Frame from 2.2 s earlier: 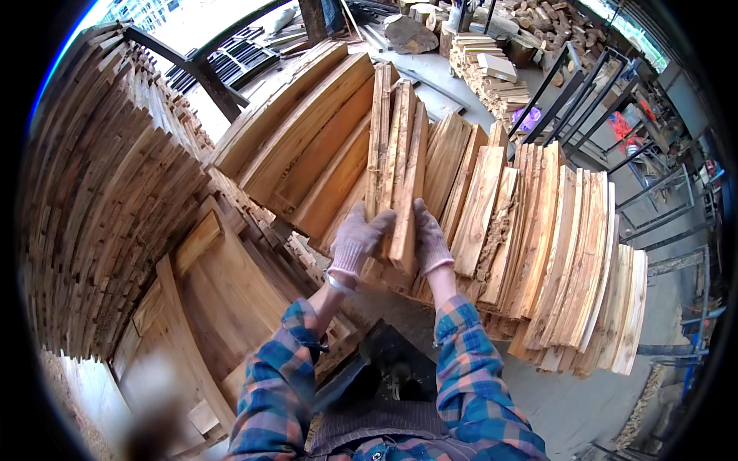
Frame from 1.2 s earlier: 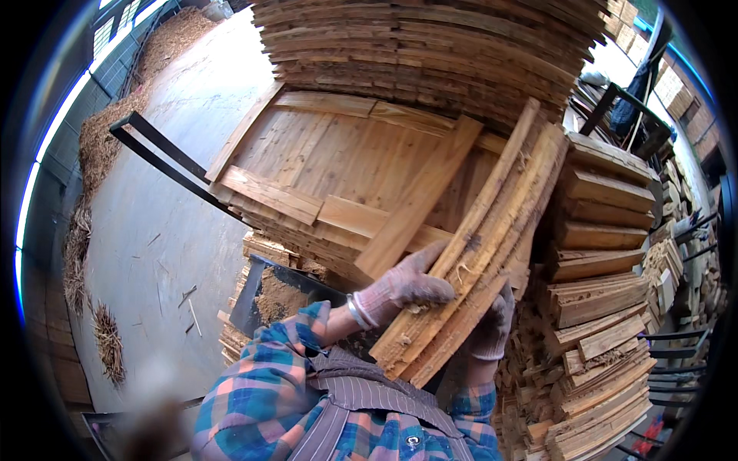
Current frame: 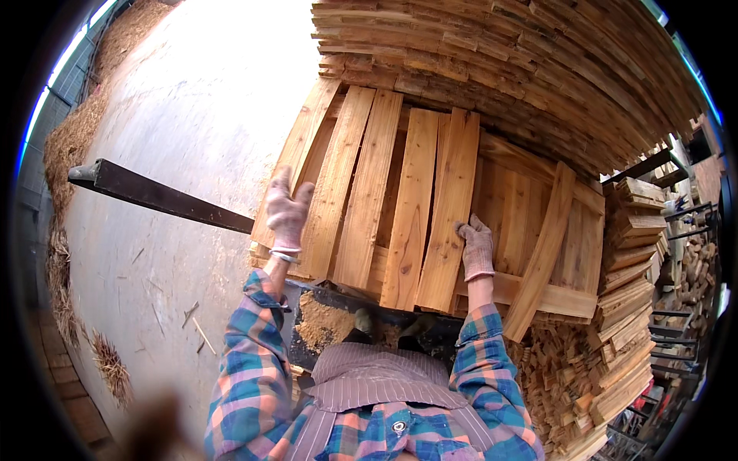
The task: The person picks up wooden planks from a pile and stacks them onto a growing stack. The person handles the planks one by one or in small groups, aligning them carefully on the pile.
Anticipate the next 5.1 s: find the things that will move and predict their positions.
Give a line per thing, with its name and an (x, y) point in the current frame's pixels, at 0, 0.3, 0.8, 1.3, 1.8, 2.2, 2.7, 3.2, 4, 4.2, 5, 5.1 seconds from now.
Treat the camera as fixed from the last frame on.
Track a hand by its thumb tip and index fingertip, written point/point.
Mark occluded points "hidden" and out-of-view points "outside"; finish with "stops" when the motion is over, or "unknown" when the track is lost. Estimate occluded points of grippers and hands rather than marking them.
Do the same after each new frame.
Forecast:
bundle of wooden planks: (392, 196) (373, 195) (364, 189) (381, 195) (360, 191) (370, 182) stops
single wooden plank: (545, 251) (545, 251) (545, 251) (545, 251) (545, 251) (542, 246) (442, 224) (384, 220) (368, 214) stops
bundle of wooden planks: (645, 197) (645, 197) (645, 197) (645, 197) (645, 197) (645, 197) (645, 197) (645, 197) (645, 197) (645, 197) (657, 203) (654, 226)
left hand: (319, 187)/(285, 166) (286, 179)/(266, 173) (281, 184)/(263, 177) (279, 180)/(270, 175) (267, 179)/(255, 172) (324, 295)/(307, 267) (329, 260)/(316, 253) (348, 283)/(324, 253) (631, 219)/(615, 182) (608, 172)/(602, 157) (672, 193)/(662, 193) (672, 229)/(666, 218)
right hand: (461, 228)/(459, 217) (433, 225)/(435, 223) (415, 223)/(418, 228) (419, 228)/(459, 196) (465, 214)/(487, 195) (527, 245)/(553, 234) (445, 215)/(445, 207) (401, 243)/(406, 226) (619, 274)/(629, 264) (639, 240)/(648, 231) (659, 221)/(654, 214) (652, 239)/(648, 229)

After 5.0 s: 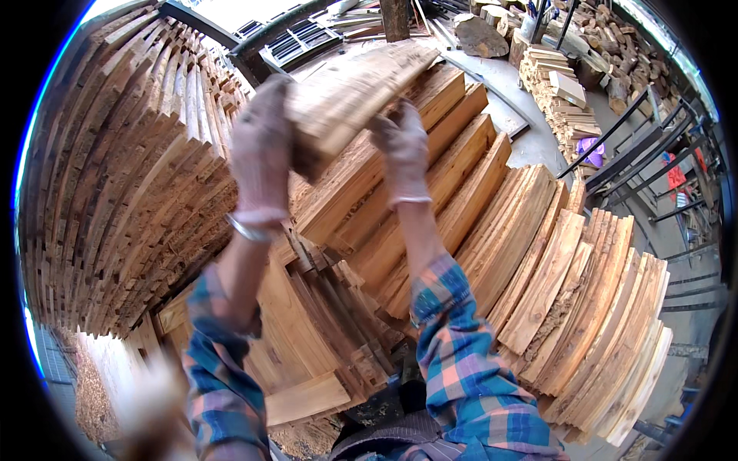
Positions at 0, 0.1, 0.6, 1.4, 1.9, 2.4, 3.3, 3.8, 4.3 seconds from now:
bundle of wooden planks: (352, 98) (401, 126) (368, 261) (212, 383) (219, 367) (215, 368) (202, 379) (208, 375) (220, 367)
left hand: (276, 85)/(290, 103) (351, 125)/(343, 118) (341, 325)/(330, 281) (196, 419)/(195, 407) (209, 397)/(202, 389) (208, 399)/(195, 384) (194, 395)/(174, 383) (189, 395)/(169, 389) (189, 394)/(168, 390)
right hand: (386, 115)/(385, 108) (429, 142)/(414, 134) (412, 277)/(386, 239) (235, 369)/(230, 349) (241, 345)/(243, 334) (236, 345)/(241, 342) (205, 368)/(202, 338) (227, 362)/(225, 323) (249, 334)/(247, 312)

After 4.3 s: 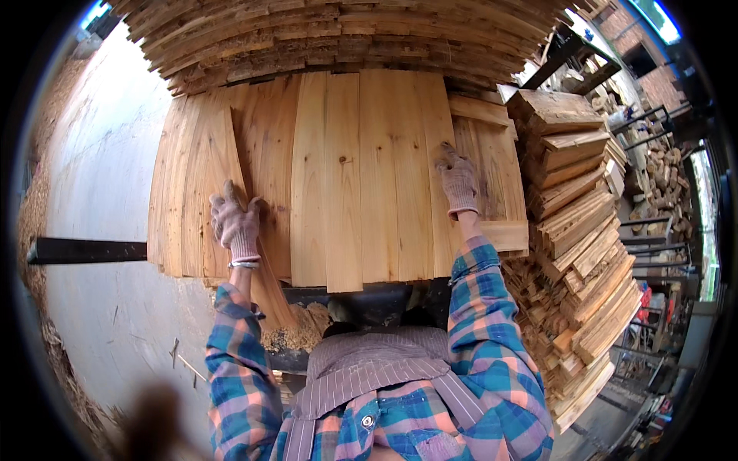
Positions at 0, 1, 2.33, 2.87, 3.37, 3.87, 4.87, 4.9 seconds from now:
single wooden plank: (239, 213) (282, 292) (204, 229) (189, 239) (184, 267) (272, 254) stops
bundle of wooden planks: (371, 179) (370, 158) stops
bundle of wooden planks: hidden hidden hidden hidden hidden (594, 156) (586, 125) (587, 127)
left hand: (260, 200)/(229, 181) (253, 278)/(251, 277) (206, 249)/(185, 275) (215, 281)/(199, 286) (240, 221)/(223, 212) (246, 197)/(222, 176) (536, 112)/(518, 99) (536, 109)/(519, 97)
right hand: (439, 164)/(448, 147) (445, 159)/(443, 139) (300, 241)/(282, 204) (297, 252)/(276, 215) (282, 269)/(265, 239) (415, 221)/(420, 180) (546, 128)/(564, 120) (547, 127)/(566, 119)

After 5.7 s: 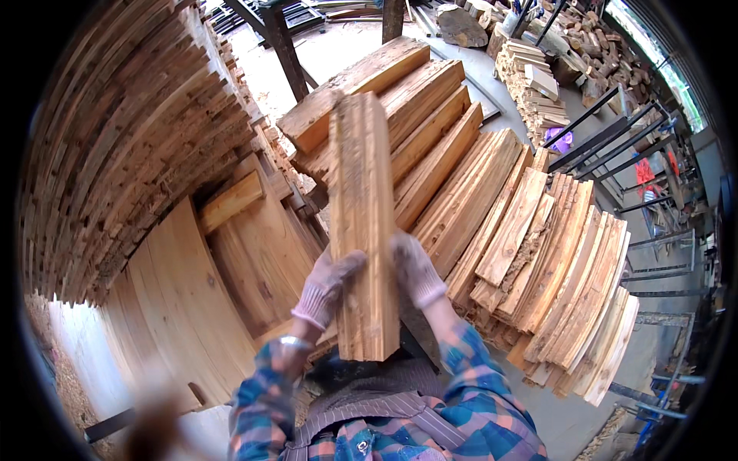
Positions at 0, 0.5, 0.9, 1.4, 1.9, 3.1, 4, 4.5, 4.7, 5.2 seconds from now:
bundle of wooden planks: (363, 225) (280, 275) (277, 270) (256, 273) (270, 271) (257, 251) stops
single wooden plank: hidden hidden hidden hidden (307, 241) (182, 313) (127, 292) (121, 298) stops
bundle of wooden planks: (409, 104) (409, 104) (409, 104) (409, 104) (409, 104) (409, 104) (409, 104) (409, 104) (409, 104) (386, 118)
left hand: (367, 264)/(362, 249) (283, 289)/(278, 288) (262, 291)/(226, 274) (258, 309)/(225, 288) (258, 314)/(228, 292) (169, 391)/(158, 388) (178, 375)/(162, 367) (178, 335)/(163, 316) (274, 220)/(265, 201) (312, 162)/(311, 161)
right hand: (391, 248)/(379, 237) (309, 248)/(311, 235) (302, 250)/(299, 226) (283, 241)/(287, 223) (307, 232)/(305, 215) (215, 336)/(180, 312) (135, 311)/(122, 297) (345, 233)/(355, 192) (392, 194)/(405, 158) (372, 157)/(397, 129)

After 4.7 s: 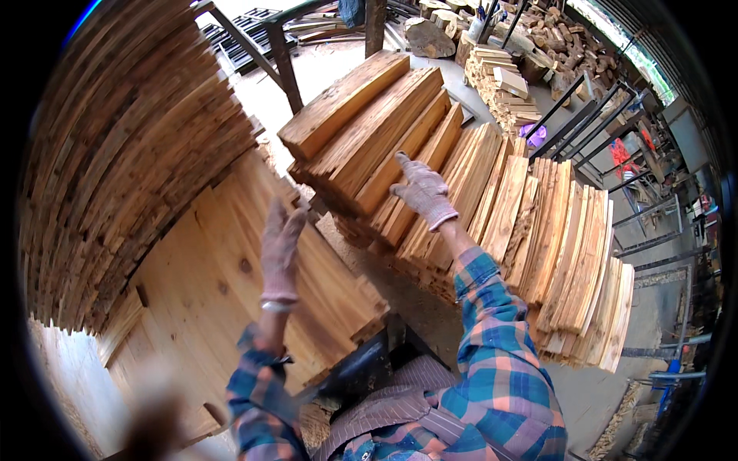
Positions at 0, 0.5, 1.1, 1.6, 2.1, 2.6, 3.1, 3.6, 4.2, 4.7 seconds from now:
bundle of wooden planks: (375, 129) (386, 120) (423, 120) (438, 151) (425, 210) (192, 152) (129, 291) (155, 382) (145, 394) (143, 384)
single wooden plank: hidden hidden hidden hidden hidden hidden hidden hidden (186, 311) (193, 226)
left hand: (288, 219)/(276, 204) (315, 168)/(311, 170) (352, 165)/(350, 170) (431, 191)/(400, 178) (426, 238)/(394, 217) (254, 279)/(217, 240) (200, 343)/(172, 319) (166, 380)/(144, 377) (162, 388)/(144, 383) (161, 399)/(139, 391)
right hand: (395, 189)/(404, 155) (371, 160)/(390, 133) (427, 136)/(425, 128) (463, 176)/(443, 188) (470, 209)/(430, 206) (307, 237)/(284, 223) (212, 307)/(205, 283) (160, 349)/(159, 346) (213, 330)/(188, 288) (210, 222)/(180, 217)

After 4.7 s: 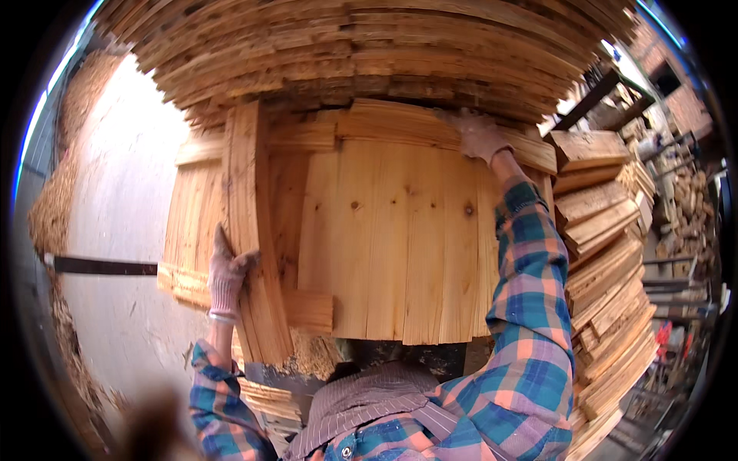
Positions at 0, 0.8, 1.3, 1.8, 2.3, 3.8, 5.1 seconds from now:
single wooden plank: hidden hidden (456, 293) (429, 299) (429, 299) (429, 299) hidden
single wooden plank: hidden hidden (487, 297) (469, 298) (570, 309) (184, 196) hidden
single wooden plank: hidden hidden (251, 236) (238, 228) (457, 234) (466, 253) hidden
left hand: (246, 251)/(217, 224) (270, 234)/(232, 216) (266, 233)/(231, 215) (247, 234)/(237, 224) (441, 242)/(432, 216) (190, 216)/(178, 200) (580, 383)/(579, 378)
right hand: (469, 141)/(439, 110) (268, 220)/(266, 231) (507, 320)/(488, 270) (482, 301)/(458, 276) (560, 324)/(565, 295) (278, 293)/(285, 264) (593, 394)/(608, 398)

